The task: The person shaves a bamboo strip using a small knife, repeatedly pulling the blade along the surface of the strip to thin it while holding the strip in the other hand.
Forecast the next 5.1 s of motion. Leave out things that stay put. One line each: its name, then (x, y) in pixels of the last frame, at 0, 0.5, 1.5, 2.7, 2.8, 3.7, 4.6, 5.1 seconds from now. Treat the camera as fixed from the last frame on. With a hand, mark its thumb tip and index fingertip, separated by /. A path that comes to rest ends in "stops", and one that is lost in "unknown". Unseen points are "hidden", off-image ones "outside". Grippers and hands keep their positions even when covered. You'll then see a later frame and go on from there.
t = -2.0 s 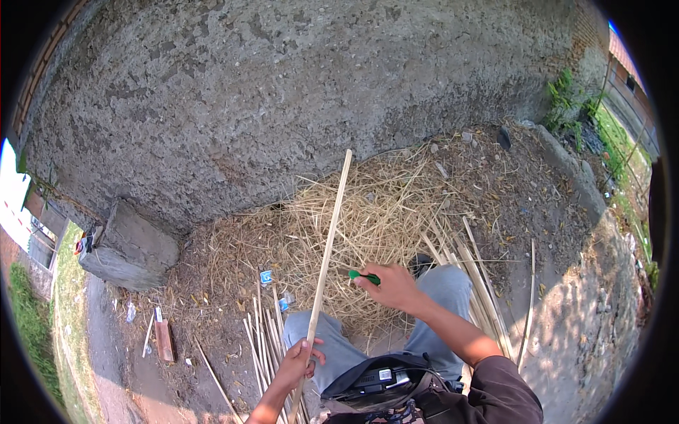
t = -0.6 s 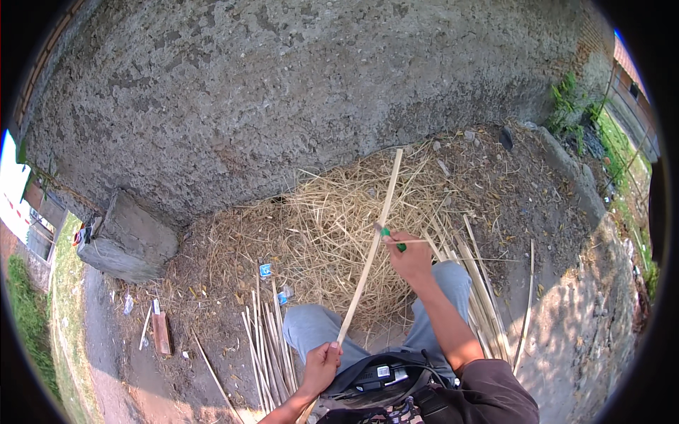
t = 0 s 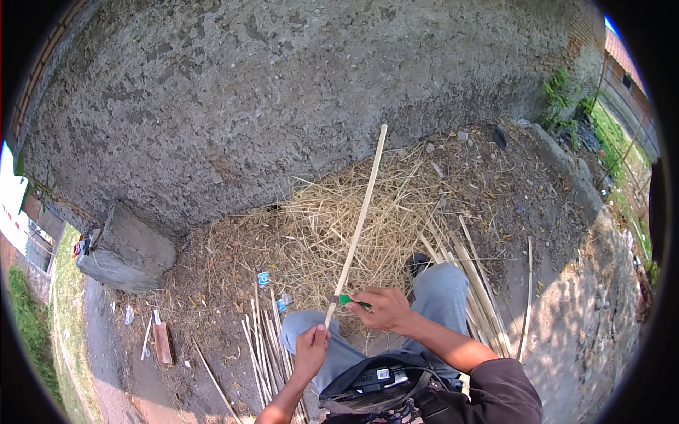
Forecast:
long bamboo strip: (348, 263) (364, 291) (339, 268) (351, 297) (356, 289) (344, 262) (354, 270) (352, 271)
small green-handled knife: (347, 300) (414, 206) (339, 302) (408, 198) (420, 192) (347, 294) (349, 297) (356, 302)
left hand: (321, 325)/(328, 338) (314, 368)/(318, 380) (313, 338)/(318, 351) (295, 382)/(300, 386) (294, 376)/(297, 381) (326, 314)/(334, 327) (332, 321)/(338, 337) (331, 318)/(340, 335)
right hand: (350, 307)/(352, 299) (415, 210)/(420, 210) (344, 310)/(346, 298) (409, 200)/(416, 203) (417, 190)/(418, 200) (351, 300)/(355, 292) (352, 305)/(359, 299) (358, 310)/(365, 303)

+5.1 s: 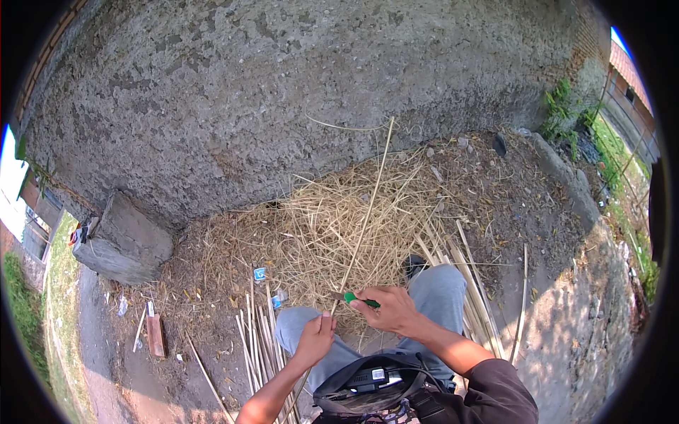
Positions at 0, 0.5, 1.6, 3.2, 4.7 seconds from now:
small green-handled knife: (352, 298) (341, 292) (343, 285) (343, 291) (368, 234)
left hand: (327, 313)/(334, 331) (321, 313)/(326, 327) (326, 294)/(333, 313) (327, 301)/(336, 320) (321, 318)/(323, 335)
right hand: (354, 305)/(361, 300) (345, 297)/(349, 289) (343, 293)/(347, 279) (346, 299)/(349, 285) (366, 242)/(371, 235)

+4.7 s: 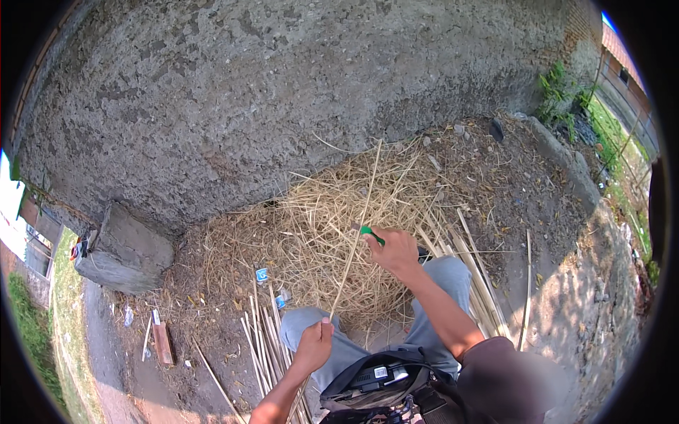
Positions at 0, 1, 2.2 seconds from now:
long bamboo strip: (345, 277) (339, 284) (343, 298)
small green-handled knife: (368, 231) (367, 226) (399, 214)
left hand: (326, 319)/(329, 336) (303, 361)/(309, 375) (298, 374)/(294, 375)
right hand: (366, 240)/(371, 232) (367, 237)/(368, 228) (397, 218)/(400, 220)

